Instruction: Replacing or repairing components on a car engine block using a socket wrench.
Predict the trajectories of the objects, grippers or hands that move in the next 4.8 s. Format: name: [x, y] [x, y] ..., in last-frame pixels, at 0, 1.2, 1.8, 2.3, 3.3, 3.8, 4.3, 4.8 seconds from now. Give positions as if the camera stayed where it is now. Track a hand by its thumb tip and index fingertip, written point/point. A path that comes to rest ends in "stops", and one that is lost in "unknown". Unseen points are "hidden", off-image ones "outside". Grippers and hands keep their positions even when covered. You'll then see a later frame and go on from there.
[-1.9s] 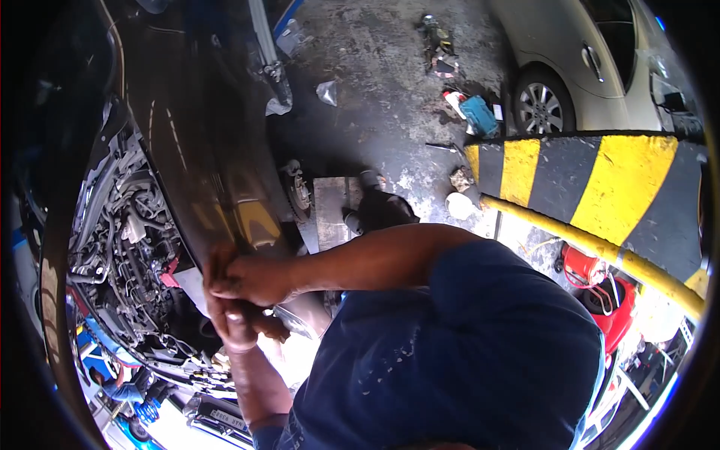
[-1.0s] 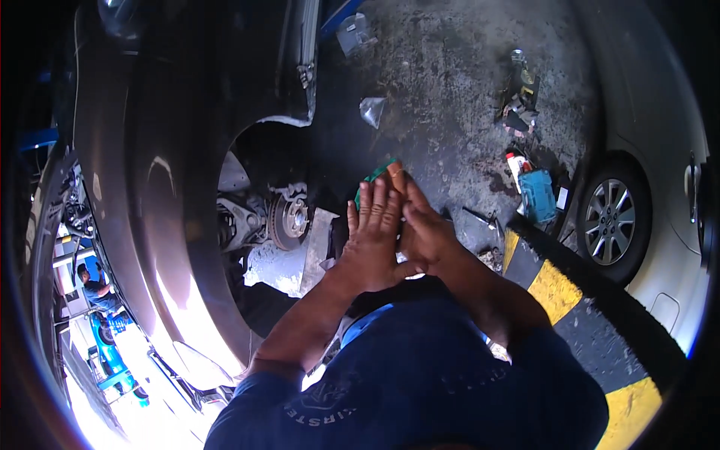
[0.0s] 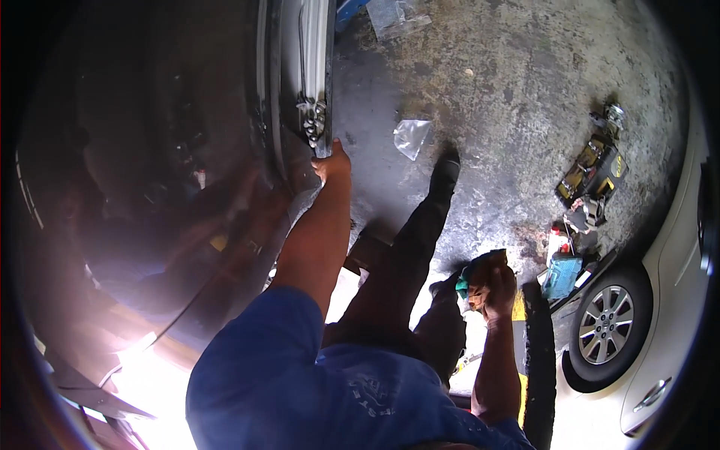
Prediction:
orange and green rag: [479, 281] [467, 268] [468, 268] [462, 279] [519, 270] [552, 261] [559, 219] [556, 211]
left hand: [336, 142]/[312, 163] [340, 132]/[306, 118] [339, 124]/[309, 100] [335, 146]/[319, 109] [408, 146]/[400, 118] [583, 141]/[572, 121] [598, 129]/[590, 119] [598, 119]/[592, 112]
right hand: [498, 267]/[491, 263] [481, 261]/[480, 255] [479, 262]/[478, 257] [478, 267]/[480, 267] [540, 256]/[530, 253] [567, 256]/[557, 253] [568, 219]/[554, 222] [563, 212]/[547, 215]

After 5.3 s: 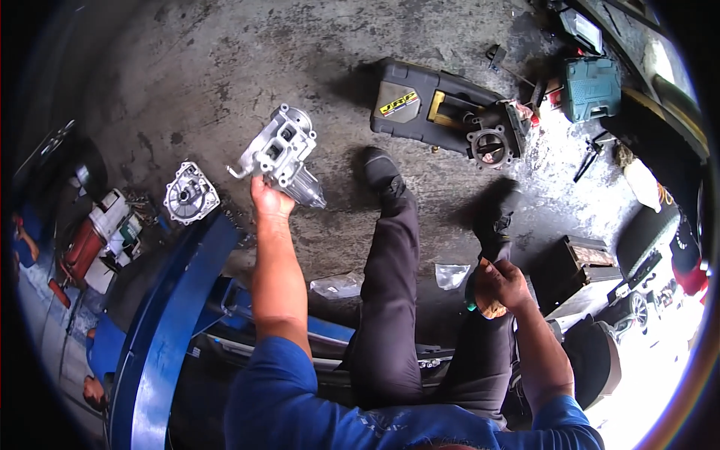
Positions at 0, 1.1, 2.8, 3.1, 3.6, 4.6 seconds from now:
orange and green rag: [485, 294] [461, 294] [503, 299] [585, 310] [624, 328] [606, 381]
silver metal valve assembly: [281, 152] [322, 129] [573, 313] hidden hidden hidden
left hand: [256, 161]/[275, 146] [315, 125]/[317, 132] [549, 319]/[547, 308] [592, 321]/[598, 305] [631, 370]/[627, 360] [617, 402]/[617, 399]
right hand: [487, 266]/[487, 272] [489, 271]/[488, 275] [558, 323]/[557, 305] [596, 352]/[596, 332] [628, 372]/[633, 350] [613, 421]/[610, 417]

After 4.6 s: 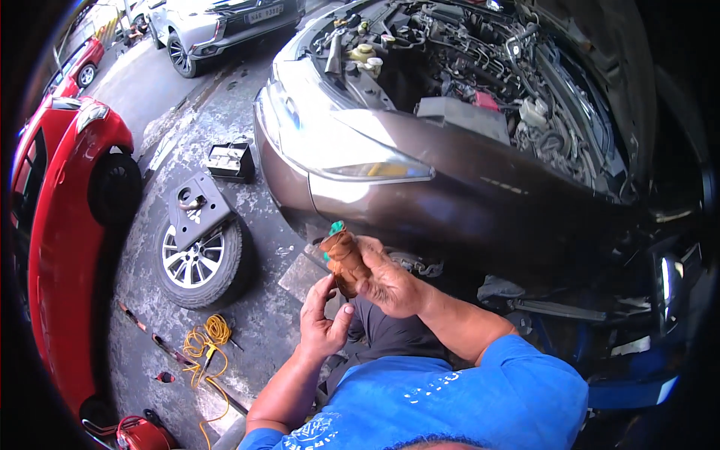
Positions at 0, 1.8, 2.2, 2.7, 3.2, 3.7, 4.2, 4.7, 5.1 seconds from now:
orange and green rag: [344, 259] [351, 39] stops
left hand: [346, 304]/[335, 281] [321, 59]/[318, 55] [313, 67]/[309, 63] [302, 73]/[300, 70] [298, 73]/[295, 71] [300, 72]/[297, 70] [302, 68]/[300, 67] [304, 65]/[297, 63] unknown
right hand: [358, 290]/[345, 240] [462, 117]/[471, 118] [581, 133]/[585, 136] [592, 115]/[594, 115] [571, 84]/[570, 83] [565, 79]/[563, 78] [546, 53]/[548, 53] [491, 103]/[491, 103] [495, 132]/[493, 133]

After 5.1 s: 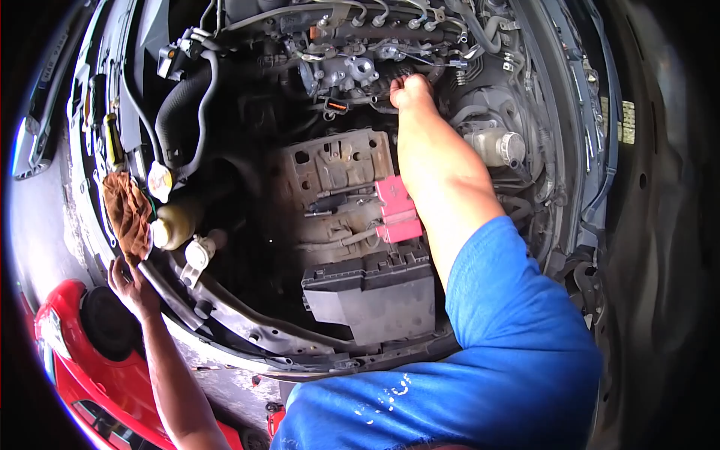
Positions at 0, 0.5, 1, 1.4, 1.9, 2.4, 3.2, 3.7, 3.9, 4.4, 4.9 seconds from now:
right hand: [413, 78]/[410, 76] [421, 54]/[419, 48] [428, 44]/[425, 38] [428, 37]/[418, 30] [430, 39]/[420, 30] [429, 38]/[418, 28] [427, 35]/[416, 27] [427, 38]/[416, 30] [426, 36]/[414, 29] [416, 63]/[411, 66] [280, 117]/[273, 112]

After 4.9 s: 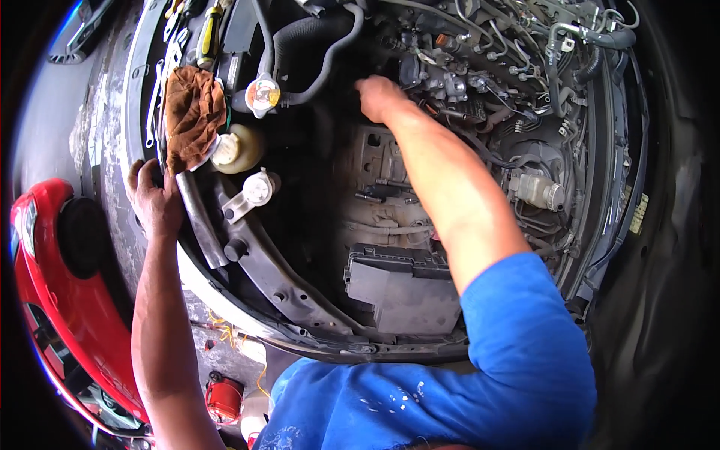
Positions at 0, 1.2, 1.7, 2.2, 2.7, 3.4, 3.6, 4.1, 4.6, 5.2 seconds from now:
left hand: [169, 164]/[151, 161] [169, 162]/[151, 153] [169, 162]/[152, 159] [168, 167]/[153, 163] [172, 171]/[158, 162] [175, 169]/[159, 158] [176, 172]/[160, 159] [173, 176]/[157, 166] [178, 178]/[163, 166] [180, 177]/[164, 165]
right hand: [366, 96]/[359, 90] [446, 188]/[451, 179] [619, 123]/[615, 112] [622, 124]/[615, 114] [628, 105]/[629, 100] [410, 82]/[407, 82] [405, 70]/[400, 67] [395, 57]/[393, 53] stops

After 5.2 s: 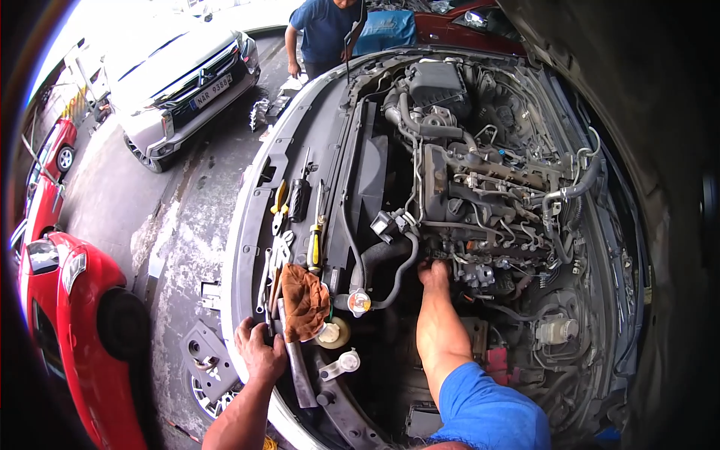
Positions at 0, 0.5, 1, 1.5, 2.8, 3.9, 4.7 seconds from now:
chrome socket with extension bar: [269, 322] [269, 322] [269, 322] [269, 322] [269, 322] [269, 375] [435, 290]
right hand: [438, 253]/[436, 251] [439, 251]/[436, 249] [433, 254]/[432, 254] [431, 256]/[432, 255] [439, 252]/[440, 252] [319, 398]/[319, 396] [434, 291]/[434, 287]

